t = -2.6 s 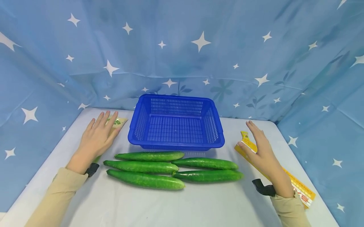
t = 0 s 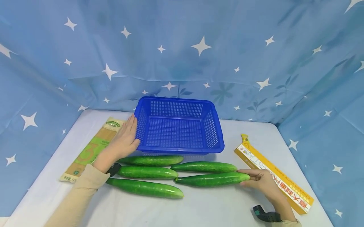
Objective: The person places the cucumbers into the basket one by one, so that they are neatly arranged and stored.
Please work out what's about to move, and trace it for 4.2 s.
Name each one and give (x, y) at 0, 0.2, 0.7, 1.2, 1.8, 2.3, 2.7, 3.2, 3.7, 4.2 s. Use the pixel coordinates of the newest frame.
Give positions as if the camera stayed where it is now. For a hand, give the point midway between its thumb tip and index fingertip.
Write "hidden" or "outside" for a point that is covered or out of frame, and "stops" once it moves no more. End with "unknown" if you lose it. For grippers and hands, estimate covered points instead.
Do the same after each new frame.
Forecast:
green cucumber: (212, 180) (214, 179) (221, 168) (219, 141) (195, 105) (180, 110) (179, 115) (175, 118) stops
right hand: (242, 179) (246, 177) (256, 166) (257, 142) (228, 105) (204, 106) (201, 111) (201, 116) (201, 106) (235, 119)

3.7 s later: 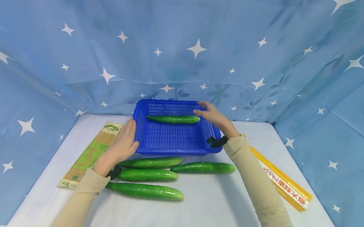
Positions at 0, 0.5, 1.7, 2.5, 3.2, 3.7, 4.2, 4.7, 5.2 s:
green cucumber: (203, 168) (203, 168) (204, 168) (213, 162) (213, 142) (192, 108) (177, 108) (173, 119) (172, 124)
right hand: (198, 107) (232, 119) (230, 168) (242, 159) (248, 138) (224, 107) (201, 105) (194, 115) (196, 123)

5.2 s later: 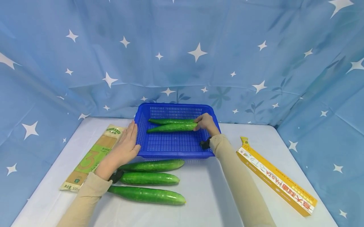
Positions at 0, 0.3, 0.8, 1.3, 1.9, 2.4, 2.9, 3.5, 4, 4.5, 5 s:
green cucumber: (146, 195) (146, 195) (146, 195) (146, 195) (146, 195) (145, 195) (146, 195) (153, 199) (173, 199) (178, 190) (184, 152)
right hand: (197, 126) (198, 128) (197, 118) (191, 126) (176, 179) (173, 198) (171, 200) (181, 198) (200, 194) (209, 183) (218, 150)

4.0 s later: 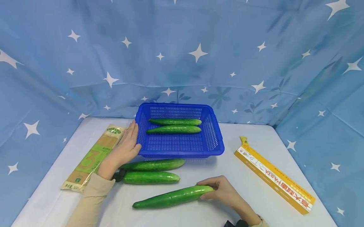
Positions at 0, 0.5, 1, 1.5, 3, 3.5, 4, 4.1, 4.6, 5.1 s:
green cucumber: (173, 198) (179, 188) (185, 150) (184, 125) (174, 135) stops
right hand: (201, 192) (210, 182) (218, 149) (210, 123) (197, 134) (198, 123) (193, 123) (190, 127) (172, 165) (170, 176)

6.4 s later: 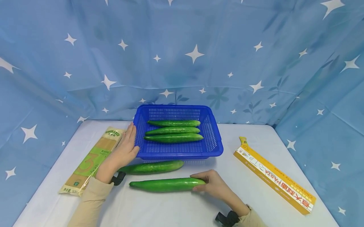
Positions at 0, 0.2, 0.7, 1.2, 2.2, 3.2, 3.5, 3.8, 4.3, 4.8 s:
green cucumber: (167, 185) (172, 185) (174, 178) (178, 148) (175, 144) (178, 151) stops
right hand: (193, 185) (198, 184) (204, 174) (206, 149) (198, 141) (197, 135) (189, 142) (176, 164) (174, 169) (173, 171)

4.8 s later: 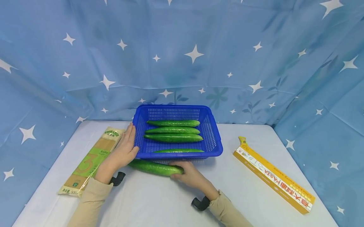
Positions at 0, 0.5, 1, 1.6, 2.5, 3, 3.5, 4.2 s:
green cucumber: (155, 168) (168, 172) (185, 176) (182, 175) (177, 141) (174, 144) stops
right hand: (172, 171) (191, 175) (208, 178) (208, 174) (201, 142) (194, 142) (196, 142) (198, 140)

